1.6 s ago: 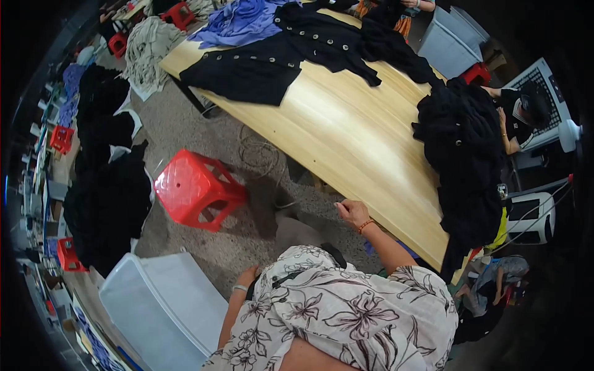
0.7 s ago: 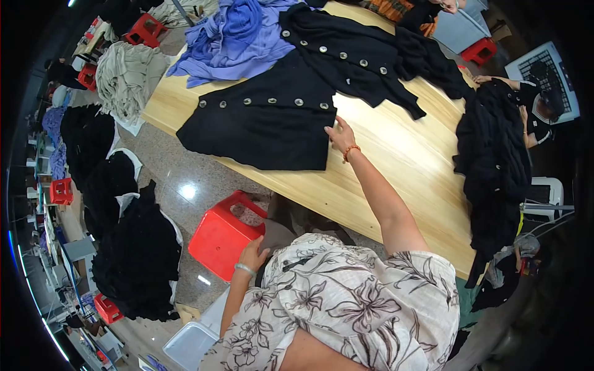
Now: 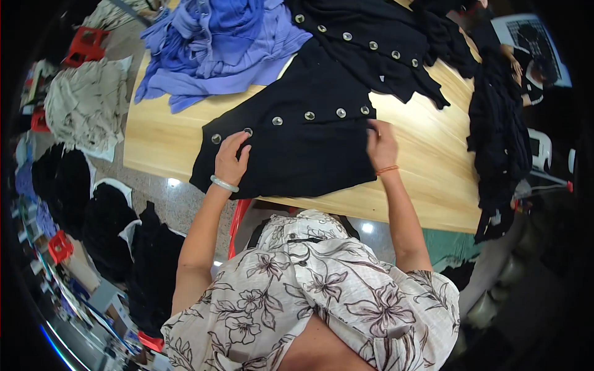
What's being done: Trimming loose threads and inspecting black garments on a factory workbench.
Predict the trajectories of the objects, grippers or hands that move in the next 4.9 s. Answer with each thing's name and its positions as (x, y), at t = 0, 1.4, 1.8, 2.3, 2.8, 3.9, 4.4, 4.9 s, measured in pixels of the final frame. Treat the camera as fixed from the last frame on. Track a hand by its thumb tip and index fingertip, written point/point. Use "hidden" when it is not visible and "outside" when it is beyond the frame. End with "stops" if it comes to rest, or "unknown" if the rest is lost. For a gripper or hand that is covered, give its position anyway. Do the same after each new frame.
black buttoned cardigan: (292, 139) (317, 123) (307, 130) (294, 133) (312, 124) (309, 126) (294, 135) (308, 125)
left hand: (248, 146)/(247, 133) (276, 148)/(283, 138) (270, 141)/(276, 138) (261, 138)/(259, 132) (294, 132)/(293, 129) (279, 133)/(283, 134) (275, 145)/(275, 138) (307, 151)/(308, 144)
right hand: (371, 130)/(371, 121) (284, 147)/(287, 138) (289, 150)/(284, 142) (301, 155)/(304, 152) (296, 149)/(295, 143) (285, 150)/(287, 147) (302, 166)/(305, 166) (310, 163)/(314, 160)

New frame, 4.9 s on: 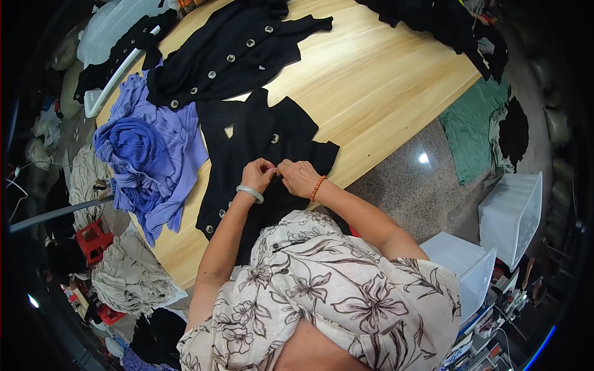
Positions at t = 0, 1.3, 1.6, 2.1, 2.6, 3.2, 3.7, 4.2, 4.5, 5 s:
black buttoned cardigan: (262, 153) (261, 164) (265, 157) (250, 157) (250, 160) (259, 142) (267, 139) (258, 154) (256, 159) (255, 168)
left hand: (274, 171)/(271, 166) (271, 179)/(269, 176) (272, 168)/(268, 165) (278, 154)/(278, 150) (296, 157)/(294, 160) (291, 160)/(292, 162) (286, 172)/(289, 161) (281, 171)/(283, 166) (286, 172)/(288, 167) (293, 172)/(288, 169)
right hand: (282, 177)/(282, 172) (286, 184)/(286, 177) (306, 169)/(308, 166) (306, 164)/(305, 161) (303, 167)/(299, 154) (300, 170)/(292, 156) (293, 168)/(294, 160) (301, 171)/(291, 167) (304, 170)/(298, 169) (304, 162)/(309, 163)

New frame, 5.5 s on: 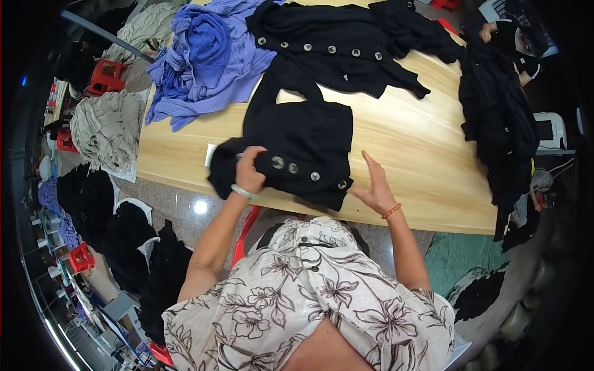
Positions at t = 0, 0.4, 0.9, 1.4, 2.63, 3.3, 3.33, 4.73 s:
black buttoned cardigan: (295, 148) (365, 172) (378, 215) outside outside stops
black buttoned cardigan: (329, 48) (329, 48) (329, 48) (329, 48) (333, 129) (329, 141) (330, 140) (323, 126)
left hand: (263, 167)/(265, 152) (353, 213)/(353, 148) (364, 211)/(374, 201) outside (277, 202)/(286, 197) (237, 123)/(245, 119) (234, 113)/(242, 108) (276, 72)/(269, 64)
right hand: (351, 191)/(366, 153) (382, 195)/(382, 180) (389, 173)/(384, 180) (381, 136)/(376, 134) (347, 195)/(357, 187) (380, 175)/(382, 166) (386, 169)/(387, 161) (389, 89)/(400, 84)

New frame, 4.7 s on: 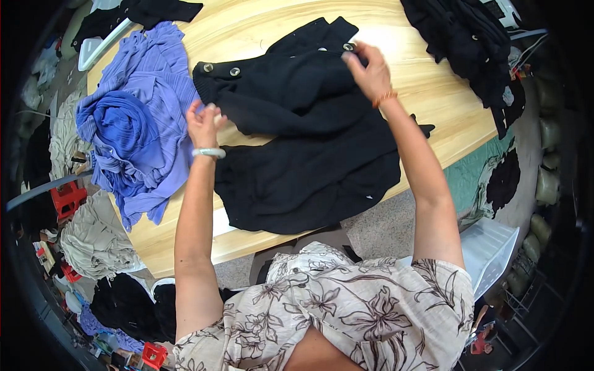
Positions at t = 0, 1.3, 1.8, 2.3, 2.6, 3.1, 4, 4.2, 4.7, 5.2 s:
black buttoned cardigan: (302, 139) (301, 142) (306, 134) (314, 130) (298, 134) (296, 135) (307, 153) (311, 159) (329, 159) (325, 134)
left hand: (216, 106)/(204, 100) (271, 132)/(273, 118) (241, 84)/(253, 63) (225, 76)/(219, 60) (235, 147)/(237, 153) (255, 156)/(262, 131) (241, 214)/(234, 226) (240, 215)/(236, 226) (338, 195)/(349, 183) (395, 173)/(404, 151)
right hand: (349, 60)/(359, 47) (314, 72)/(306, 62) (281, 115)/(299, 82) (327, 32)/(318, 23) (336, 133)/(327, 101) (362, 121)/(357, 103) (400, 115)/(402, 103) (408, 142)/(411, 132) (399, 210)/(399, 207) (375, 193)/(374, 193)

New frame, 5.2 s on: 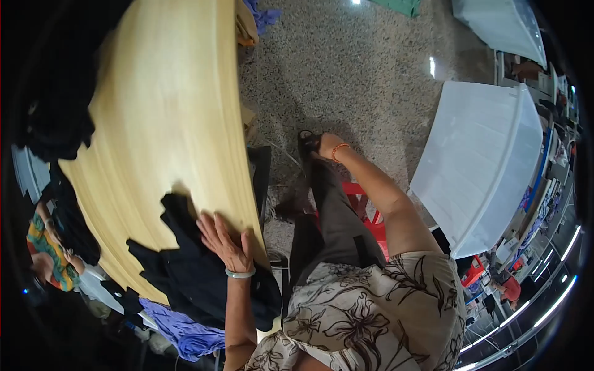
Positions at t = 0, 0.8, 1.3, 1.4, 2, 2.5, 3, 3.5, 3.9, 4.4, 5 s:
red air blow gun with hose: hidden hidden (280, 133) (315, 126) (160, 301) (206, 310) (187, 269) (191, 236) (212, 285) (223, 293) (229, 299)
left hand: (245, 230)/(215, 214) (243, 247)/(220, 232) (242, 215)/(223, 201) (241, 210)/(222, 196) (155, 318)/(145, 303) (204, 325)/(206, 292) (208, 277)/(193, 272) (200, 243)/(181, 245) (204, 241)/(183, 244) (199, 242)/(179, 245) (231, 305)/(223, 304)
right hand: (314, 149)/(316, 145) (245, 167)/(240, 168) (305, 168)/(299, 164) (322, 167)/(314, 163) (315, 299)/(302, 292) (256, 310)/(204, 314) (200, 273)/(188, 270) (201, 234)/(189, 232) (218, 283)/(206, 281) (225, 292)/(215, 291) (234, 302)/(227, 297)

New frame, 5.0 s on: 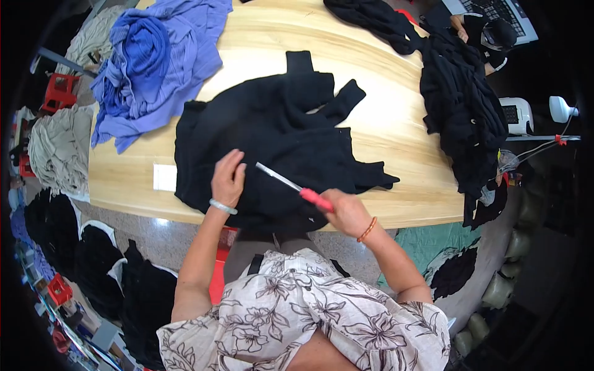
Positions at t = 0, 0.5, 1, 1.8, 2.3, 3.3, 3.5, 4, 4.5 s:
black buttoned cardigan: (269, 148) (270, 154) (274, 162) stops
red air blow gun with hose: (316, 199) (334, 72) (387, 124) (308, 99) (321, 86) (376, 180) (341, 196) (306, 217) (327, 216)
left hand: (241, 166)/(240, 153) (200, 118)/(184, 101) (184, 173)/(188, 161) (189, 177)/(191, 165) (180, 168)/(183, 155) (219, 200)/(215, 193) (220, 200)/(219, 192) (252, 190)/(247, 176) (278, 184)/(275, 169)
right hand: (322, 209)/(324, 200) (310, 79)/(333, 82) (383, 137)/(381, 131) (324, 111)/(322, 109) (329, 102)/(332, 98) (379, 186)/(385, 171) (345, 203)/(344, 187) (319, 221)/(313, 211) (337, 224)/(331, 211)

